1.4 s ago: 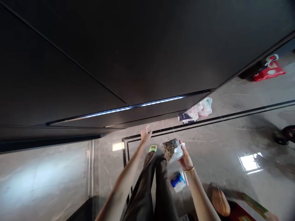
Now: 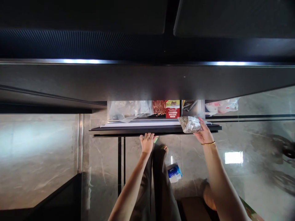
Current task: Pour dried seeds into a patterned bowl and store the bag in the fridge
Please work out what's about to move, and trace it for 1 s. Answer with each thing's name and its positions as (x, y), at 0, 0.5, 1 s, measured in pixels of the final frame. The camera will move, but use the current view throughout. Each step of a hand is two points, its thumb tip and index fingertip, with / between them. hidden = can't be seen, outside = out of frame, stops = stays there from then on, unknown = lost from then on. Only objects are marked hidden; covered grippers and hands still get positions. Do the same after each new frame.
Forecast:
clear plastic bag of dried seeds: (190, 125) (192, 109) (191, 108)
right hand: (200, 121)/(199, 118) (198, 111)/(198, 106) (188, 116)/(186, 110)

